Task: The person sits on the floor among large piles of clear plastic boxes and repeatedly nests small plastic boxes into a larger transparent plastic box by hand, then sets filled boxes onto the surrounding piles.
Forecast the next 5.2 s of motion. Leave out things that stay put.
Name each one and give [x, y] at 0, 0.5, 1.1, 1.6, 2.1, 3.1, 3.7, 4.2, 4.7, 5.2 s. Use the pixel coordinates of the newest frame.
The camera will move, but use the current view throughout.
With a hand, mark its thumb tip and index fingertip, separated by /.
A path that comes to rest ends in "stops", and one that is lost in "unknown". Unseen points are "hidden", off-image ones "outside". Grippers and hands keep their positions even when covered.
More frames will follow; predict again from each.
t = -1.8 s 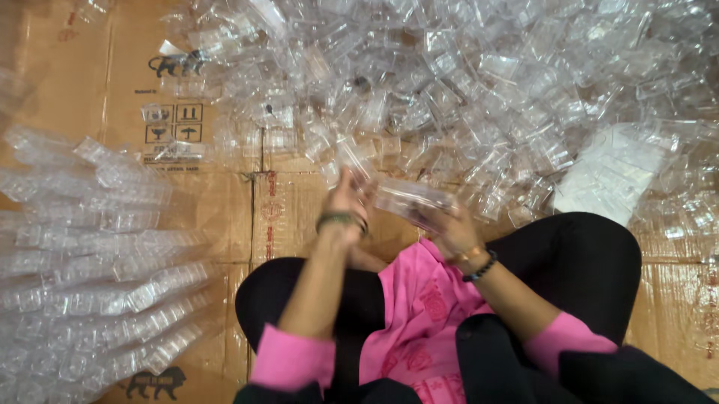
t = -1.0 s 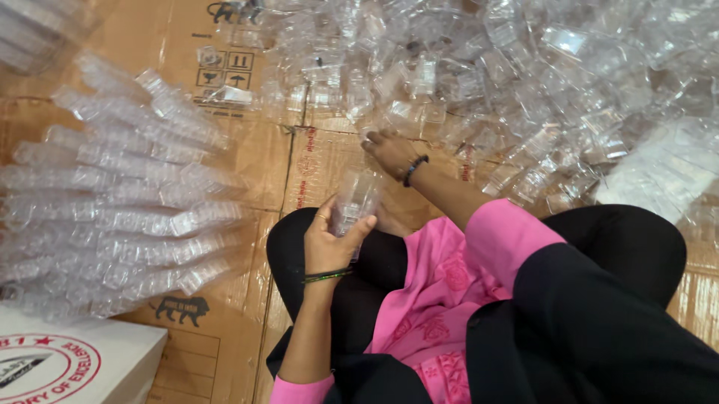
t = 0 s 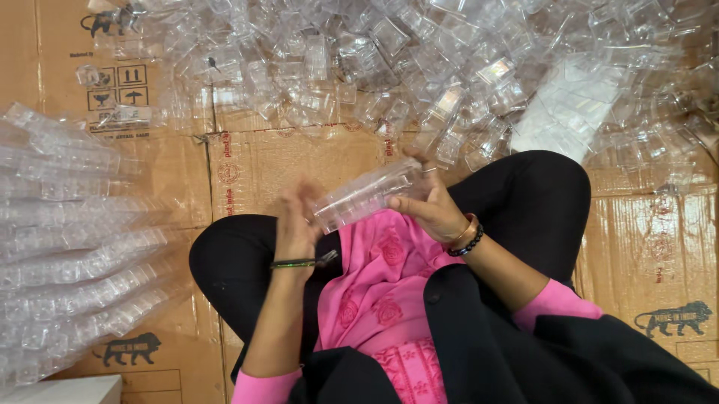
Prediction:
stack of nested clear plastic boxes: [368, 194] [361, 206] [364, 212] [360, 208] [313, 170] [320, 161] [275, 185] [252, 257] [183, 315] [145, 312]
left hand: [287, 192]/[307, 175] [337, 239]/[320, 197] [347, 241]/[337, 206] [355, 248]/[326, 204] [276, 148]/[310, 133] [326, 164]/[272, 93] [224, 177]/[246, 136] [208, 229]/[243, 205] [170, 301]/[179, 289] [180, 303]/[196, 292]
right hand: [395, 207]/[403, 151] [395, 220]/[395, 156] [395, 206]/[399, 162] [395, 197]/[396, 163] [335, 151]/[335, 113] [339, 67]/[346, 52] [322, 229]/[329, 185] [304, 293]/[294, 242] [304, 113]/[313, 126] [325, 155]/[330, 154]

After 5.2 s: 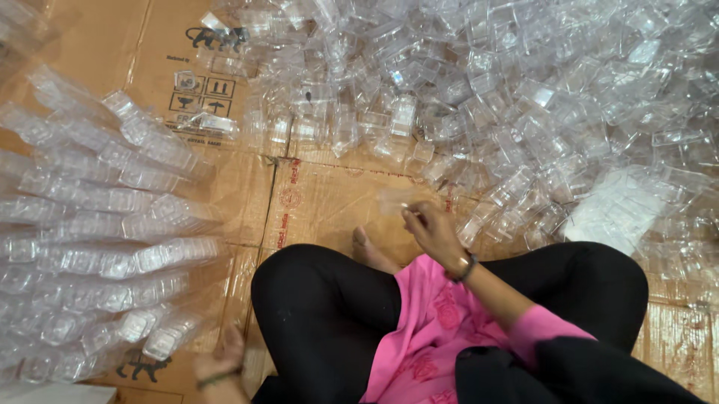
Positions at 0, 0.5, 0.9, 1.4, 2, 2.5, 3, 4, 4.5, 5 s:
stack of nested clear plastic boxes: [395, 202] [354, 195] [396, 192] [344, 202] [425, 240] [448, 273] [461, 279] [457, 274] [440, 246] [435, 264]
left hand: [201, 328]/[218, 318] [373, 185]/[342, 175] [404, 214]/[389, 179] [311, 181]/[333, 168] [377, 219]/[401, 199] [367, 243]/[384, 216] [417, 278]/[382, 229] [417, 276]/[377, 217] [379, 225]/[359, 195] [376, 219]/[413, 208]
right hand: [404, 212]/[407, 212] [401, 138]/[407, 113] [425, 184]/[420, 190] [362, 111]/[360, 108] [447, 229]/[423, 211] [434, 312]/[455, 271] [441, 313]/[445, 266] [455, 240]/[436, 207] [420, 286]/[450, 246] [429, 308]/[449, 284]

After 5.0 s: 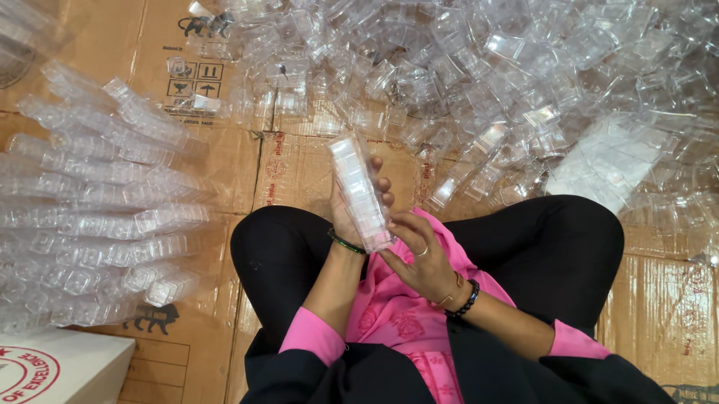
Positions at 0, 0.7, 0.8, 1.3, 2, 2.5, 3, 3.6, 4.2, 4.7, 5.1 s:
stack of nested clear plastic boxes: [359, 193] [373, 198] [375, 200] [369, 211] [208, 312] [160, 296] stops
stack of nested clear plastic boxes: hidden hidden hidden hidden [350, 168] [359, 170] [335, 155] [333, 156] [369, 185] [377, 185] [372, 180]
left hand: [333, 169]/[367, 156] [335, 169]/[349, 144] [339, 173]/[345, 144] [333, 185]/[370, 178] [200, 287]/[223, 280] [208, 269]/[203, 274] [334, 143]/[325, 132] [353, 146]/[340, 137] [385, 172]/[383, 154] [384, 162]/[389, 143] [367, 152]/[375, 142]
right hand: [381, 252]/[392, 223] [397, 235]/[399, 206] [397, 236]/[399, 208] [381, 258]/[391, 233] [402, 149]/[407, 145] [364, 164]/[372, 153] [419, 123]/[409, 99] [425, 76]/[411, 66] [426, 169]/[425, 151] [402, 138]/[409, 141] [413, 136]/[414, 131]

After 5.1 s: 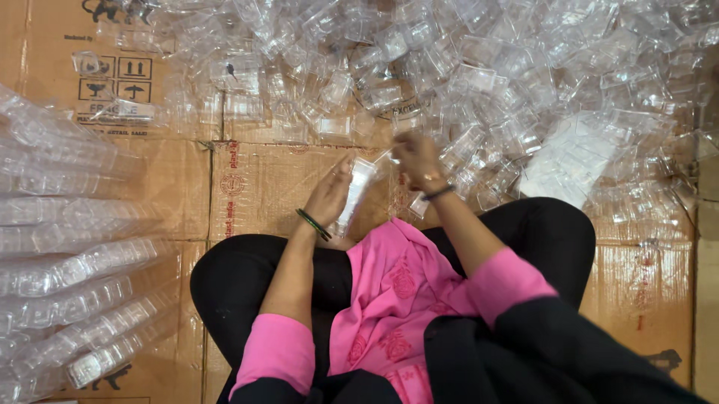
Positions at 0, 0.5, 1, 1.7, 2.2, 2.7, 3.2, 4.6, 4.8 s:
stack of nested clear plastic boxes: [353, 196] [335, 187] [312, 193] [373, 203] [391, 225] [392, 225] [380, 220] [388, 202] [402, 207]
left hand: [346, 167]/[351, 152] [304, 160]/[321, 144] [282, 160]/[323, 152] [313, 181]/[320, 160] [362, 216]/[354, 181] [373, 216]/[354, 188] [388, 234]/[357, 179] [384, 236]/[371, 189] [382, 246]/[359, 194]
right hand: [392, 144]/[391, 137] [351, 125]/[361, 104] [384, 199]/[393, 179] [409, 245]/[404, 220] [439, 248]/[413, 248] [421, 258]/[403, 240] [411, 237]/[385, 218] [403, 226]/[405, 175] [445, 208]/[455, 136]

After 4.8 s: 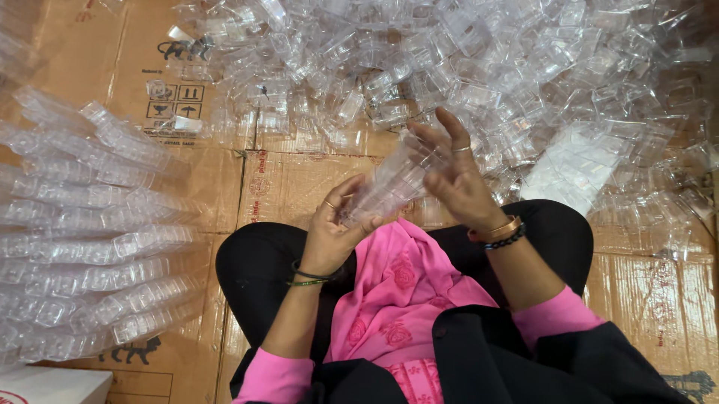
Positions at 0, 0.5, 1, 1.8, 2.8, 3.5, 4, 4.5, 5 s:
stack of nested clear plastic boxes: [391, 182] [373, 210] [340, 245] [138, 355] hidden hidden hidden hidden hidden
stack of nested clear plastic boxes: hidden hidden hidden hidden [411, 195] [414, 204] [380, 231] [380, 228] [392, 236]
left hand: [377, 221]/[359, 178] [352, 238]/[325, 189] [379, 287]/[325, 229] [163, 325]/[124, 363] [368, 119]/[348, 102] [406, 231]/[393, 197] [390, 223]/[384, 203] [399, 246]/[373, 195] [405, 233]/[397, 205]
right hand: [425, 179]/[434, 120] [412, 220]/[401, 166] [376, 251]/[358, 204] [395, 198]/[395, 177] [404, 219]/[409, 217] [422, 214]/[419, 217] [470, 155]/[477, 142] [400, 203]/[395, 189] [415, 221]/[407, 212]

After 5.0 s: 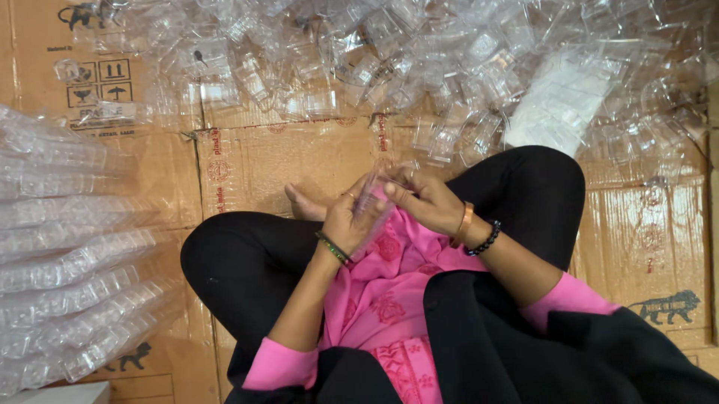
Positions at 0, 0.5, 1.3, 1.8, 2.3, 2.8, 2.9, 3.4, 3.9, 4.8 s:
stack of nested clear plastic boxes: [368, 208] [358, 181] [359, 204] [345, 210] [336, 220] [333, 226] [331, 226] [329, 223] [337, 227] [353, 218]
small clear plastic box: hidden hidden hidden hidden hidden hidden hidden hidden [401, 155] [360, 158]
left hand: [382, 203]/[371, 172] [312, 173]/[320, 144] [303, 186]/[309, 148] [292, 197]/[325, 166] [289, 198]/[318, 164] [285, 200]/[308, 166] [285, 200]/[304, 166] [280, 204]/[301, 170] [300, 196]/[350, 193] [319, 183]/[354, 165]
right hand: [391, 189]/[383, 178] [374, 236]/[381, 177] [376, 263]/[395, 210] [365, 267]/[366, 240] [361, 276]/[354, 262] [359, 278]/[350, 263] [359, 278]/[350, 262] [366, 241]/[364, 214] [431, 140]/[422, 127] [373, 170]/[361, 151]

